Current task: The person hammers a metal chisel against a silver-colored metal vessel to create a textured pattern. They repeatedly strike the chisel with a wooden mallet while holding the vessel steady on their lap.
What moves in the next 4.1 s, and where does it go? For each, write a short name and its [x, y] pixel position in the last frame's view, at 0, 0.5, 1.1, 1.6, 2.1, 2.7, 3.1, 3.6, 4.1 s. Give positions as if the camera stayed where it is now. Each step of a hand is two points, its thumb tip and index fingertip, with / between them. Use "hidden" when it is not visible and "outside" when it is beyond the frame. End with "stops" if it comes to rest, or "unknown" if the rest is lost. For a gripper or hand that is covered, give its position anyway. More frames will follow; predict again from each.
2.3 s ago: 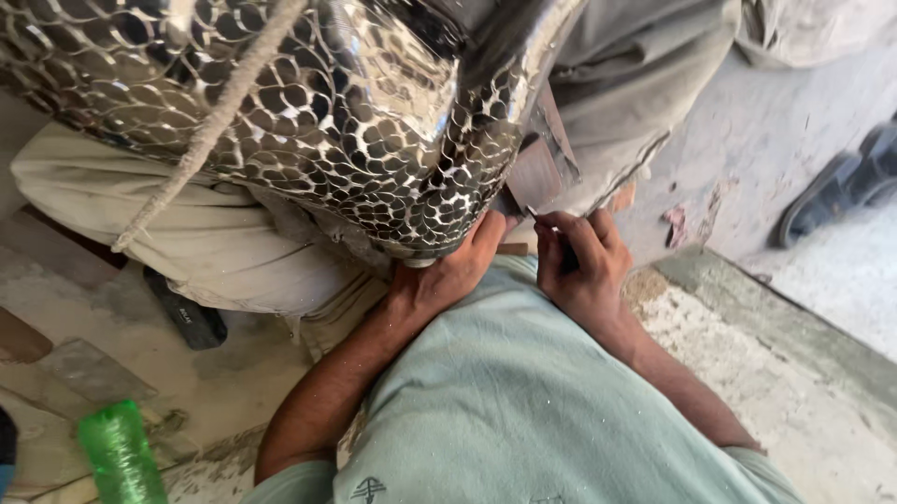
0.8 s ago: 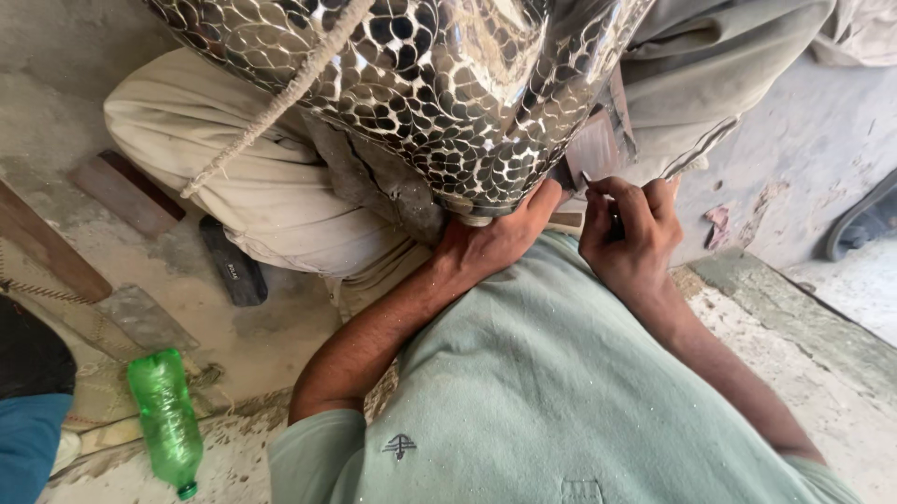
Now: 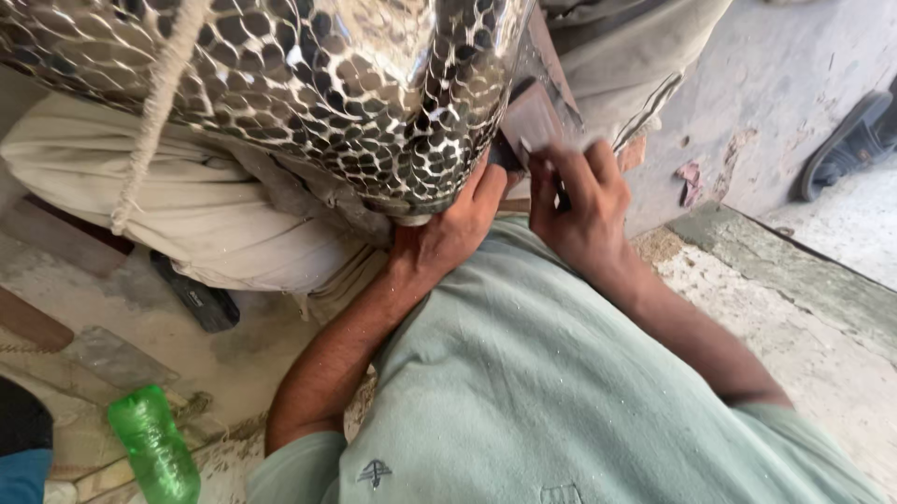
patterned silver metal deer figure: [350, 77] [340, 70] [351, 79] [344, 59] stops
small wooden-handled chisel: [547, 172] [541, 159] [536, 150] [499, 170] [495, 206] stops
small wooden-handled chisel: [510, 204] [505, 201] [506, 200] [472, 329] [521, 235] [549, 165] [546, 159] [537, 138] [542, 168]
left hand: [552, 126]/[519, 148] [533, 121]/[511, 140] [506, 153]/[497, 162] [534, 311]/[500, 258] [569, 262]/[602, 259] [517, 183]/[525, 139] [518, 182]/[518, 133] [504, 177]/[505, 139] [490, 160]/[509, 118]
right hand: [539, 142]/[528, 131] [533, 144]/[524, 135] [490, 91]/[478, 72] [465, 176]/[497, 119] [501, 225]/[484, 213] [522, 144]/[522, 103] [527, 151]/[521, 114] [524, 128]/[515, 104] [534, 148]/[524, 133]

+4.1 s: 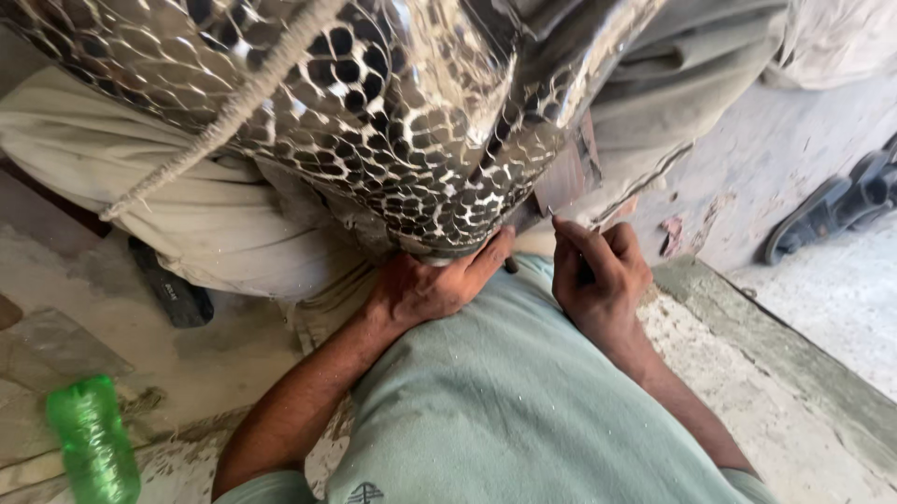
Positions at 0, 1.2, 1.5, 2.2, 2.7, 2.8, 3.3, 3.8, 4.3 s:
small wooden-handled chisel: [566, 235] [567, 247] [566, 256] [568, 246] [583, 266] [577, 259] [573, 256] [574, 240] [572, 247]
left hand: [527, 232]/[552, 192] [514, 246]/[541, 206] [517, 256]/[543, 212] [515, 254]/[539, 216] [524, 252]/[554, 214] [522, 250]/[548, 213] [523, 245]/[542, 209] [512, 245]/[539, 208] [514, 250]/[545, 210]
right hand: [560, 213]/[555, 199] [549, 201]/[539, 185] [547, 202]/[542, 190] [536, 194]/[528, 183] [555, 229]/[564, 197] [554, 227]/[560, 194] [556, 216]/[556, 194] [560, 209]/[554, 192] [547, 206]/[543, 192]

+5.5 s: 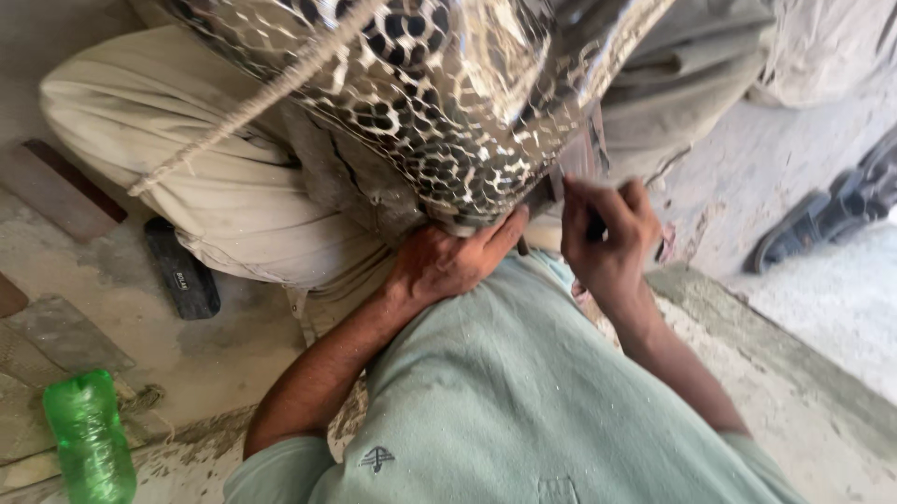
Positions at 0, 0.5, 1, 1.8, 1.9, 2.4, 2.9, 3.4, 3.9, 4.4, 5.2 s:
small wooden-handled chisel: [586, 207] [590, 218] [587, 218] [589, 214] [589, 215] [593, 222] [589, 218] [590, 204] [590, 212] [591, 216] [556, 227]
left hand: [531, 215]/[560, 179] [534, 215]/[557, 180] [532, 212]/[558, 177] [536, 213]/[555, 178] [538, 213]/[557, 177] [531, 214]/[556, 175] [521, 218]/[546, 183] [529, 228]/[553, 191] [526, 224]/[555, 191] [528, 222]/[553, 189] [561, 234]/[578, 212]
right hand: [562, 168]/[557, 152] [547, 188]/[568, 151] [564, 193]/[573, 157] [579, 183]/[576, 158] [579, 185]/[586, 166] [583, 180]/[581, 174] [581, 175]/[575, 171] [576, 170]/[572, 160] [573, 167]/[571, 162] [577, 152]/[572, 144] [554, 187]/[569, 142]

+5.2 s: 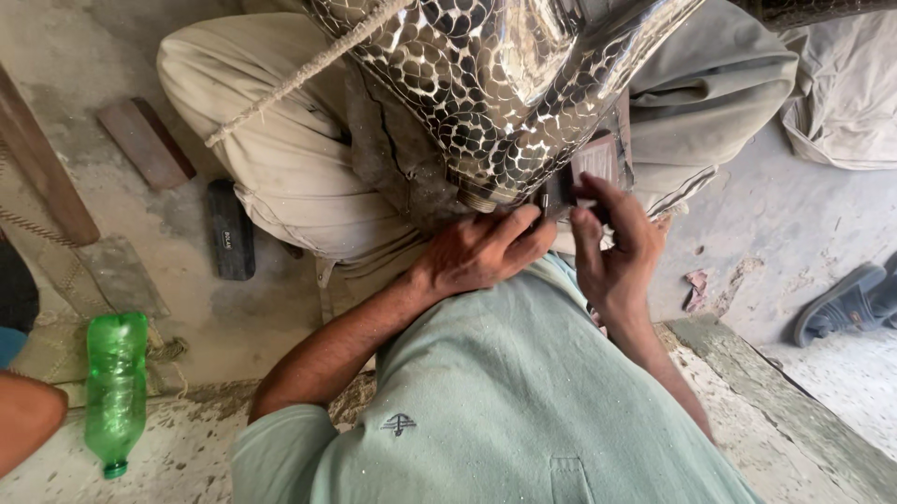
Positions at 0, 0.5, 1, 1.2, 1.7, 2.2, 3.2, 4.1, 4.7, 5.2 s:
patterned silver metal deer figure: [484, 77] [484, 77] [484, 77] [484, 77] [458, 52] [452, 78] stops
small wooden-handled chisel: [558, 214] hidden hidden hidden [369, 158] [310, 172] [254, 257] [348, 139] outside outside
small reddish-brown sharpening stone: [596, 164] [698, 180] hidden hidden hidden hidden hidden hidden hidden hidden
flat wooden mallet stick: hidden [651, 287] [651, 287] [651, 287] [646, 272] [643, 261] [790, 161] [859, 53] outside outside
off-white rope: [308, 70] [308, 70] [308, 70] [308, 70] [450, 30] [516, 129] stops
left hand: [562, 222]/[580, 201] [589, 210]/[590, 187] [635, 257]/[628, 258] [573, 240]/[591, 236] [391, 167]/[381, 150] [313, 187]/[310, 148] [263, 234]/[252, 222] [385, 143]/[320, 90] outside outside
right hand: [558, 171]/[576, 131] [651, 125]/[729, 85] [721, 163]/[754, 145] outside/[896, 15] [630, 19]/outside [628, 244]/[614, 210] [684, 195]/[730, 141] [763, 144]/[805, 115] outside outside

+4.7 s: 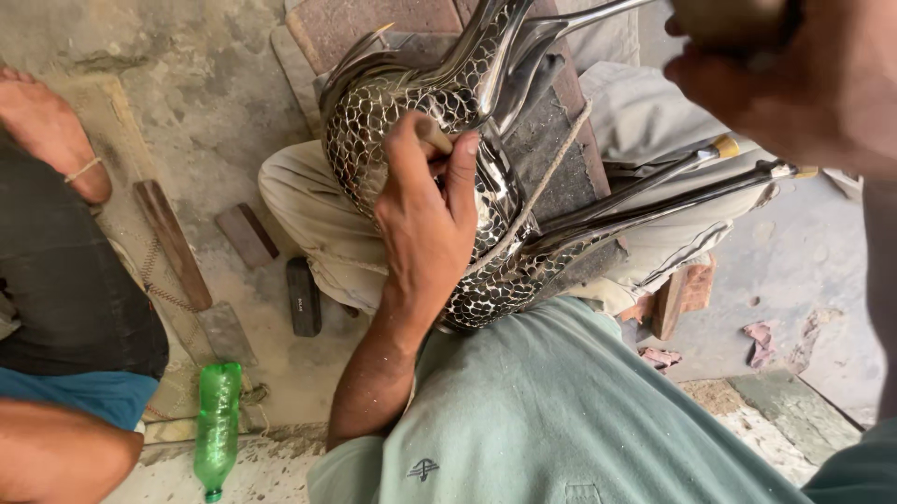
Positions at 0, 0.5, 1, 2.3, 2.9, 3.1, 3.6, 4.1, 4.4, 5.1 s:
small wooden-handled chisel: [437, 140] [437, 135] [437, 136] [430, 141] [422, 160] stops
flat wooden mallet stick: [729, 21] [662, 5] outside [528, 46] [561, 4] [479, 5] [432, 18] [489, 66] [430, 8] [498, 48]
left hand: [473, 140]/[430, 115] [469, 138]/[438, 119] [470, 141]/[441, 133] [466, 145]/[439, 144] [449, 162]/[423, 145] [447, 156]/[425, 147] [445, 157]/[421, 145] [444, 159]/[426, 152] [444, 161]/[417, 147] [445, 161]/[418, 144]
right hand: [679, 63]/[697, 38] [664, 47]/[674, 42] [696, 26]/[695, 19] [684, 43]/outside [635, 58]/[657, 52] [596, 34]/[628, 11] [618, 53]/[645, 45] outside outside outside

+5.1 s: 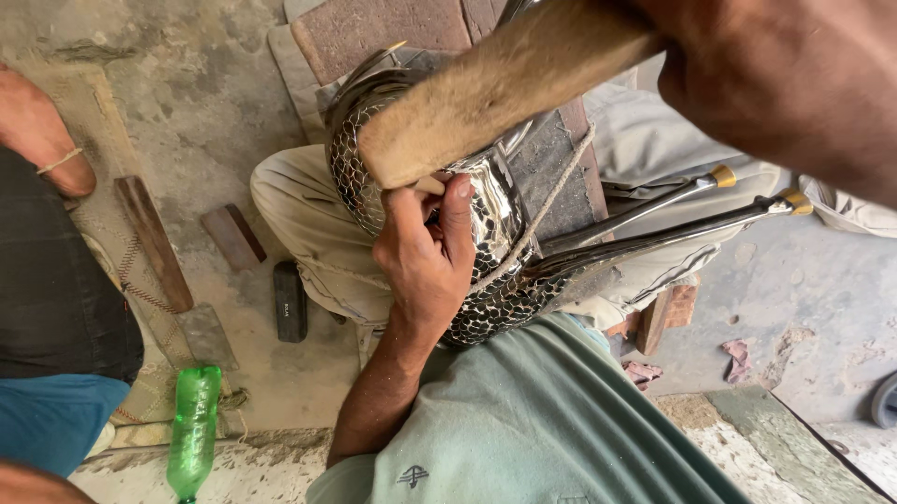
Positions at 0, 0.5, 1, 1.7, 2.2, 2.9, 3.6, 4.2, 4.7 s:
small wooden-handled chisel: [432, 185] [436, 189] [433, 184] [422, 209] [421, 206] [411, 205] [612, 349] [593, 282] [593, 282]
flat wooden mallet stick: [526, 77] [525, 81] [536, 91] [576, 72] [591, 63] [608, 53] [737, 303] [706, 325] [721, 309]
left hand: [461, 185]/[433, 166] [460, 185]/[431, 166] [462, 190]/[438, 177] [450, 211]/[431, 207] [452, 210]/[430, 200] [422, 201]/[403, 184] [592, 336]/[598, 318] [530, 343]/[536, 331] [423, 410]/[420, 384]
right hand: [655, 31]/[636, 20] [664, 44]/[647, 38] [683, 76]/[654, 58] [685, 122]/[701, 83] unknown

